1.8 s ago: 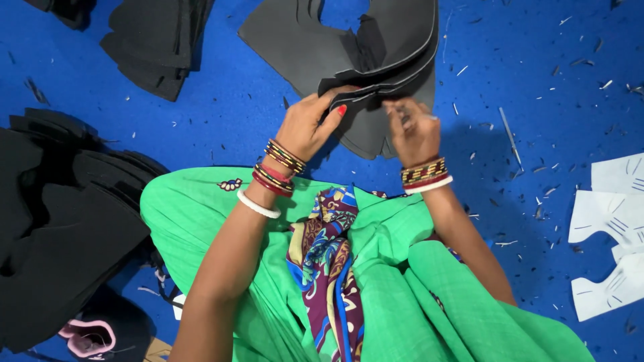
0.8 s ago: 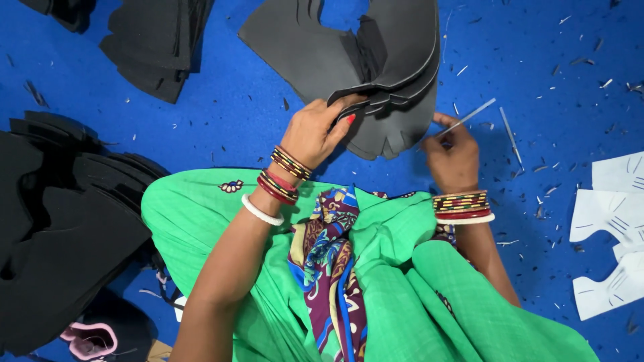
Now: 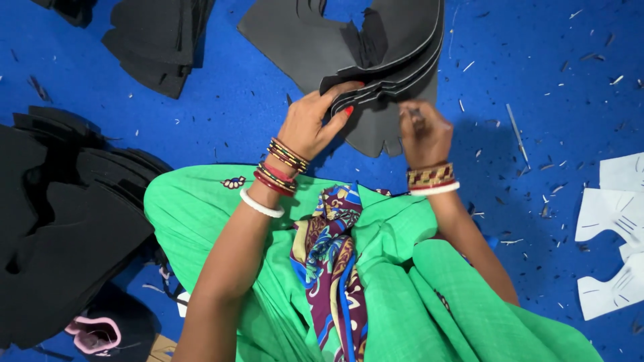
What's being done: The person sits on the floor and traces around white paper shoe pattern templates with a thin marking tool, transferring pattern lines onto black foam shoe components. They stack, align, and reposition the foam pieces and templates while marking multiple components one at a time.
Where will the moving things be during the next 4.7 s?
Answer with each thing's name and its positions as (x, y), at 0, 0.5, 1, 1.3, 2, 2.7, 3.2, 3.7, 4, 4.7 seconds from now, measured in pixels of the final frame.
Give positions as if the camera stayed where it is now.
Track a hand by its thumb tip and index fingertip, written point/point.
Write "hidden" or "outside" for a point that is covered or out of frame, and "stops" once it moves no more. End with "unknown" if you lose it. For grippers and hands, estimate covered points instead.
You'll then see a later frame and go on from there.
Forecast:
thin marking pen: (416, 119) (464, 114) (467, 123) (435, 111) (397, 132) (435, 110) (477, 136) (447, 155) (441, 172) (496, 225)
small stack of black foam shoe pieces: (354, 56) (357, 55) (353, 57) (350, 59) (342, 55) (351, 61) outside (34, 244) (48, 215) (48, 215)
fanned stack of black foam shoe pieces: (157, 40) (157, 40) (157, 40) (157, 40) (157, 40) (157, 40) (157, 40) (157, 40) (157, 40) outside
left hand: (349, 112)/(356, 81) (351, 115)/(360, 84) (351, 119)/(360, 89) (370, 152)/(363, 104) (341, 119)/(349, 83) (356, 150)/(354, 119) (259, 91)/(233, 55) (27, 324)/(37, 306) (30, 331)/outside (197, 64)/outside
right hand: (402, 114)/(401, 109) (422, 120)/(427, 105) (435, 136)/(434, 121) (420, 130)/(407, 113) (388, 125)/(387, 120) (437, 90)/(427, 95) (449, 97)/(440, 80) (413, 129)/(405, 120) (420, 152)/(411, 142) (490, 197)/(492, 186)

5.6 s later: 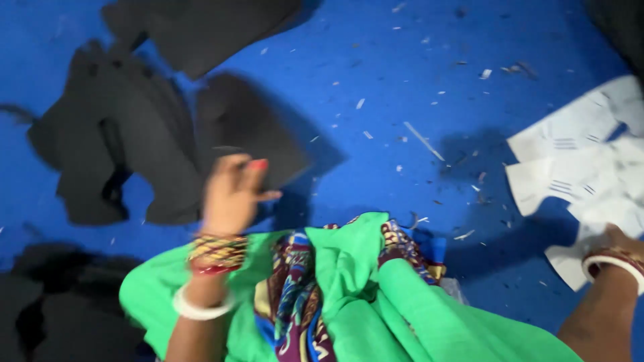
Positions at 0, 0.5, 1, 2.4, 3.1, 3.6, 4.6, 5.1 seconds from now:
thin marking pen: hidden hidden hidden (183, 225) outside outside (122, 66) (304, 135)
small stack of black foam shoe pieces: (60, 317) (60, 317) (60, 317) (60, 317) outside outside outside outside
large pile of black foam shoe pieces: (65, 307) (65, 307) (65, 307) (65, 307) outside outside outside outside
white paper shoe template: hidden hidden (364, 96) (247, 170) (304, 184) stops
black foam shoe piece: (247, 131) (260, 125) (234, 106) hidden hidden hidden hidden hidden
left hand: (258, 166)/(252, 161) (276, 152)/(240, 121) (249, 142)/(238, 116) outside outside outside/(119, 354) (321, 48)/(292, 15) (346, 97)/(347, 80)

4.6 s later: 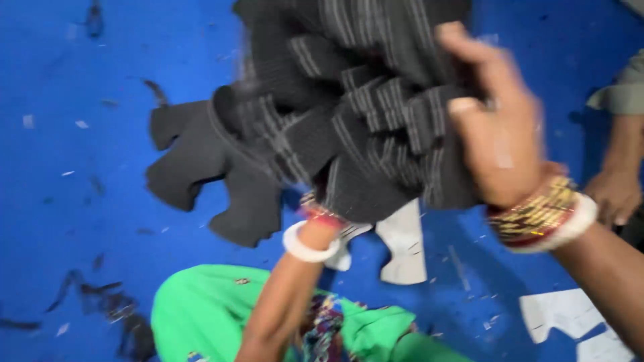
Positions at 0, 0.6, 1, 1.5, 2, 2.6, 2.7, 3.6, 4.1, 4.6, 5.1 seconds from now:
thin marking pen: (500, 126) (434, 185) (413, 204) (398, 219) (396, 219) (397, 215) (398, 215) (402, 217) (400, 217) (398, 226) (426, 189)
small stack of black foam shoe pieces: (362, 101) (578, 24) (469, 94) (469, 94) (469, 94) hidden hidden hidden hidden hidden hidden
large pile of black foam shoe pieces: (362, 111) (564, 43) (470, 102) (470, 102) (470, 102) (470, 102) (470, 102) (470, 102) hidden hidden hidden
white paper shoe template: (387, 241) (387, 241) (387, 241) (351, 184) (352, 184) (361, 176) (360, 177) (362, 177) (362, 177) (368, 172) (371, 174)
fanned stack of black foam shoe pieces: (221, 166) (221, 166) (221, 166) (193, 138) stops
left hand: (421, 143)/(412, 118) (412, 180)/(412, 170) (326, 200)/(336, 188) (249, 199)/(196, 163) (243, 178)/(194, 153) (338, 224)/(311, 182) (334, 224)/(311, 183) (336, 220)/(312, 186) (348, 194)/(351, 167) (359, 178)/(369, 161) (370, 193)/(368, 161)
right hand: (461, 108)/(449, 44) (517, 89)/(537, 75) unknown

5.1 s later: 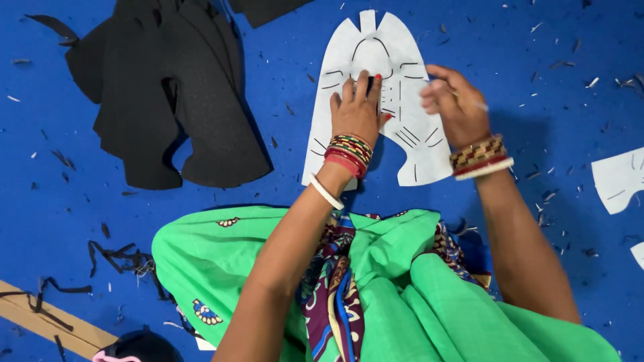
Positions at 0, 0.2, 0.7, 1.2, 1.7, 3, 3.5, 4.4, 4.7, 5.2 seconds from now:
thin marking pen: (461, 98) (428, 78) (409, 67) (407, 69) (448, 61) (398, 25) (414, 40) (372, 39) (387, 21) (401, 44)
left hand: (387, 116)/(377, 74) (390, 119)/(381, 78) (390, 119)/(380, 75) (390, 117)/(380, 75) (387, 118)/(379, 77) (386, 118)/(375, 78) (386, 117)/(375, 77) (388, 115)/(376, 82) (385, 115)/(376, 80) (364, 156)/(325, 111)
right hand: (442, 79)/(429, 73) (403, 79)/(399, 71) (391, 73)/(394, 71) (398, 68)/(398, 67) (418, 68)/(423, 66) (377, 35)/(384, 33) (389, 50)/(394, 48) (356, 57)/(361, 53) (367, 34)/(372, 30) (373, 55)/(379, 51)

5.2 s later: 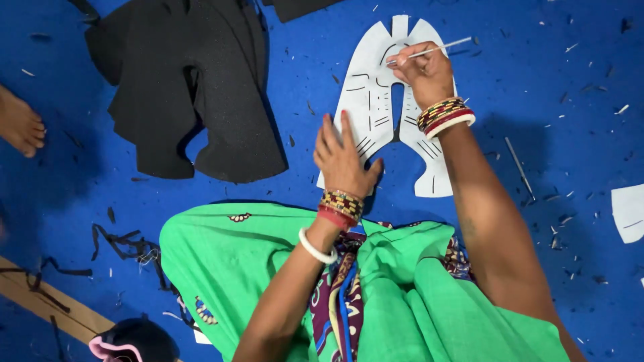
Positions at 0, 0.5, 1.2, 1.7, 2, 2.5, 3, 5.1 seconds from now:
thin marking pen: (430, 50) (421, 57) (405, 62) (409, 40) (384, 54) (397, 57) (446, 88) hidden
white paper shoe template: (394, 104) (402, 106) (409, 104) (407, 104) (407, 103) (407, 103) (404, 102) outside
left hand: (380, 162)/(346, 112) (375, 161)/(356, 125) (367, 132)/(372, 113) (368, 130)/(372, 111) (369, 130)/(371, 112) (369, 129)/(372, 111) (363, 133)/(370, 111) (306, 56)/(257, 25)
right hand: (399, 59)/(406, 55) (395, 68)/(400, 65) (400, 79)/(400, 75) (383, 61)/(388, 56) (366, 65)/(370, 62) (383, 70)/(388, 68) (439, 80)/(439, 72) outside

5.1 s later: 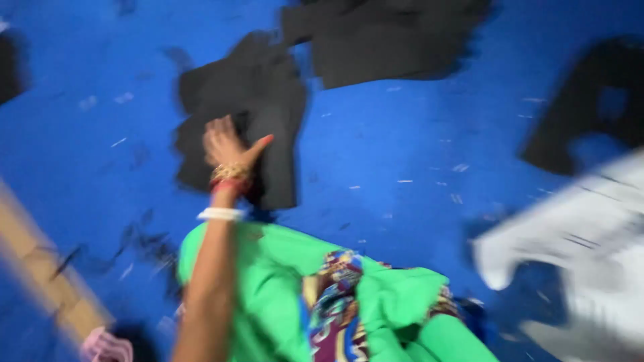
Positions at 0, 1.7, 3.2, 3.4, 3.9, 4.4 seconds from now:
thin marking pen: hidden (592, 335) (386, 171) (386, 175) (391, 171) (391, 183)
white paper shoe template: (579, 256) (514, 202) (331, 161) (332, 163) (332, 162) (332, 157)
black foam shoe piece: (247, 116) (339, 161) hidden hidden hidden hidden
left hand: (261, 142)/(217, 119) (299, 175)/(292, 164) (296, 195)/(279, 178) (322, 174)/(318, 151) (328, 164)/(336, 141) (341, 171)/(336, 139)
right hand: (572, 272)/(599, 271) (546, 258)/(549, 240) (378, 165)/(384, 150) (378, 166)/(385, 151) (378, 169)/(389, 153) (382, 180)/(388, 163)

